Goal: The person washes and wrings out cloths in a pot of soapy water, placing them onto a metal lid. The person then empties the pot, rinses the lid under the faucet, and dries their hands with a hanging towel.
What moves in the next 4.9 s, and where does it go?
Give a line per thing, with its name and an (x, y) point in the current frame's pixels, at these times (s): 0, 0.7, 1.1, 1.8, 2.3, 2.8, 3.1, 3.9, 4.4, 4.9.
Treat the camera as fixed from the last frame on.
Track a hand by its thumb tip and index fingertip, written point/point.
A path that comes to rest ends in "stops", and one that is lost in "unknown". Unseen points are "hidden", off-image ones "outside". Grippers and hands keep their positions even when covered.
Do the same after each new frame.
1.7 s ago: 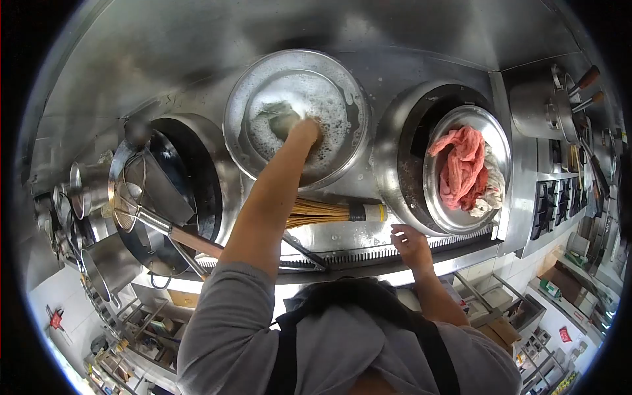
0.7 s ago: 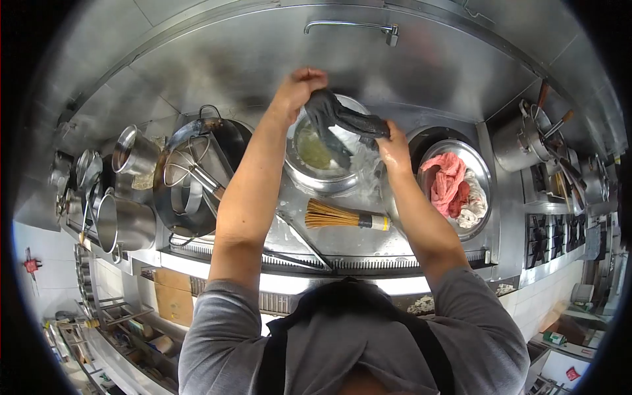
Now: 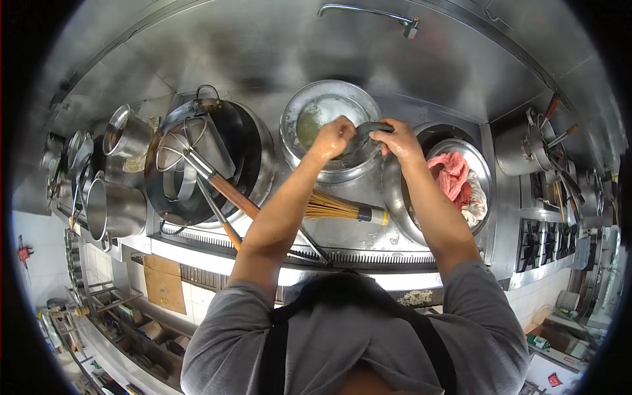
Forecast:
dark gray cloth: (363, 136) (370, 138) (368, 143) (363, 152) (359, 134) (356, 114) (345, 146) (351, 118) (341, 172) (315, 215)
left hand: (351, 130)/(352, 130) (354, 129)/(353, 127) (363, 134)/(366, 140) (362, 140)/(360, 139) (329, 111)/(326, 110) (332, 92)/(324, 91) (333, 142)/(330, 141) (355, 106)/(347, 94) (311, 175)/(326, 170) (301, 186)/(301, 177)
right hand: (372, 132)/(375, 132) (391, 129)/(391, 134) (382, 124)/(381, 121) (374, 144)/(371, 138) (405, 132)/(403, 128) (403, 93)/(404, 90) (379, 182)/(379, 182) (344, 135)/(359, 109) (358, 156)/(362, 136) (316, 242)/(325, 206)

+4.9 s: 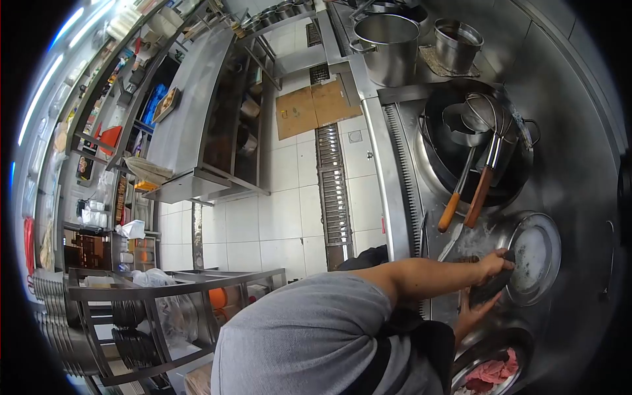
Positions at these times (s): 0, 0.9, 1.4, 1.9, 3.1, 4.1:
dark gray cloth: (491, 283) (484, 300) (480, 305) (477, 309) hidden (480, 363)
left hand: (514, 266)/(515, 261) (486, 329)/(490, 323) (468, 321)/(479, 317) (467, 323)/(478, 318) (472, 328)/(478, 324) (488, 374)/(501, 378)
right hand: (468, 291)/(498, 290) (491, 307)/(499, 302) (467, 316)/(474, 308) (462, 319)/(475, 309) (468, 311)/(483, 300) (484, 371)/(494, 372)

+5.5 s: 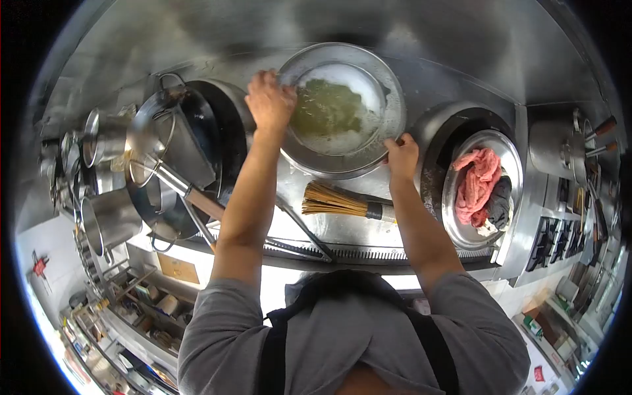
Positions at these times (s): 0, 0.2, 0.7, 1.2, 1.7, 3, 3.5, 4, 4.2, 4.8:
steel pot with wide rim: (341, 109) (336, 106) (351, 108) (403, 255) (403, 270) (425, 256) (357, 102) (338, 107) stops
left hand: (286, 87)/(275, 76) (267, 96)/(260, 92) (245, 98)/(244, 90) (334, 216)/(335, 207) (355, 240)/(356, 231) (387, 258)/(390, 256) (273, 120)/(269, 111) (265, 101)/(265, 108) outside (368, 46)/(357, 24)
right hand: (385, 139)/(390, 144) (394, 132)/(398, 135) (449, 150)/(455, 152) (461, 307)/(463, 313) (445, 318)/(447, 327) (348, 233)/(368, 228) (437, 163)/(455, 169) (387, 170)/(391, 164) (385, 243)/(386, 234) (428, 280)/(429, 274)

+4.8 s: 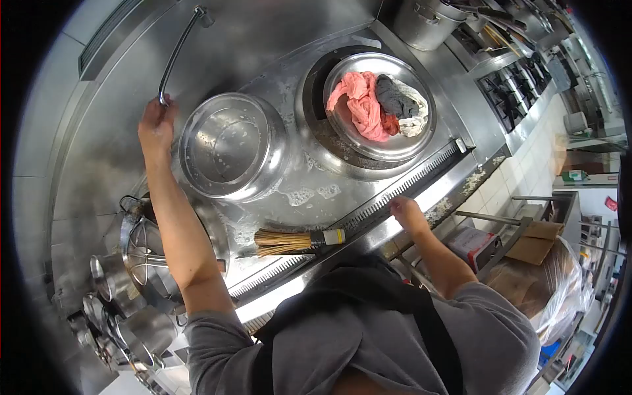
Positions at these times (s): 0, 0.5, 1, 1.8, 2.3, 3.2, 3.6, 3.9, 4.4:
round metal lid: (378, 107) (378, 107) (378, 107) (378, 107) (378, 107) (371, 103) (240, 172) (178, 198) (205, 125)
bunch of pink, red and white cloths: (371, 107) (371, 107) (369, 103) (230, 150) stops
chrome faucet spout: (176, 54) (169, 68) stops
left hand: (174, 104)/(166, 99) (355, 101)/(331, 87) (375, 83)/(368, 72) (205, 127)/(203, 123) (258, 170)/(255, 163) (325, 105)/(298, 103) (208, 238)/(198, 225) (180, 276)/(171, 273) (186, 189)/(180, 180)
right hand: (394, 207)/(391, 202) (431, 106)/(435, 103) (395, 97)/(400, 90) (353, 193)/(355, 186) (405, 198)/(408, 191) (431, 116)/(430, 120) (304, 138)/(306, 125) (219, 140)/(228, 128) (235, 85)/(251, 79)

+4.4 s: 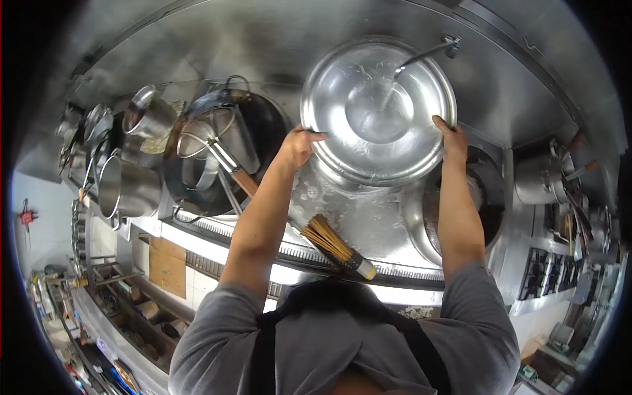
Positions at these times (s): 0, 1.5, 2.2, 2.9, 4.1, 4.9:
round metal lid: (379, 111) (328, 134) (396, 203) (459, 206) (465, 178) (465, 178)
left hand: (325, 136)/(321, 124) (297, 185)/(290, 171) (388, 207)/(395, 213) (441, 210)/(429, 199) (230, 304)/(233, 306) (275, 360)/(278, 361)
right hand: (434, 117)/(440, 123) (390, 187)/(392, 184) (457, 261)/(467, 264) (501, 244)/(502, 243) (257, 292)/(251, 283) (253, 341)/(248, 334)

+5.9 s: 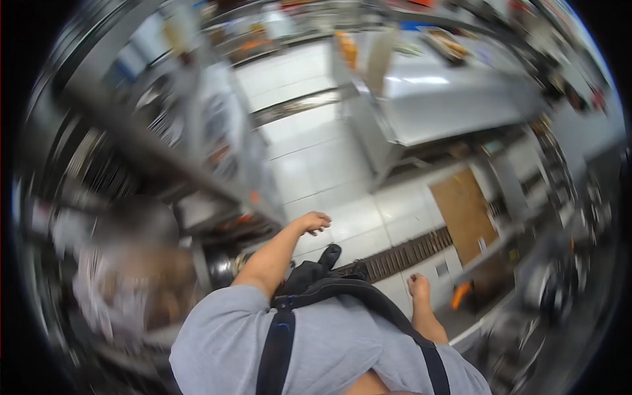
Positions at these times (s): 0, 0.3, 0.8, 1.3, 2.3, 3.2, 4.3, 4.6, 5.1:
left hand: (329, 225)/(330, 222) (259, 291)/(257, 288) (278, 327)/(277, 320) (305, 254)/(302, 247) (341, 187)/(342, 186) (430, 187)/(428, 186) (324, 214)/(321, 213) (322, 208)/(320, 205) (323, 182)/(314, 167)
right hand: (409, 280)/(411, 277) (416, 250)/(417, 248) (358, 245)/(357, 239) (458, 277)/(458, 275) (449, 234)/(449, 235) (483, 251)/(479, 251) (440, 199)/(440, 198) (433, 213)/(434, 212) (409, 188)/(411, 186)

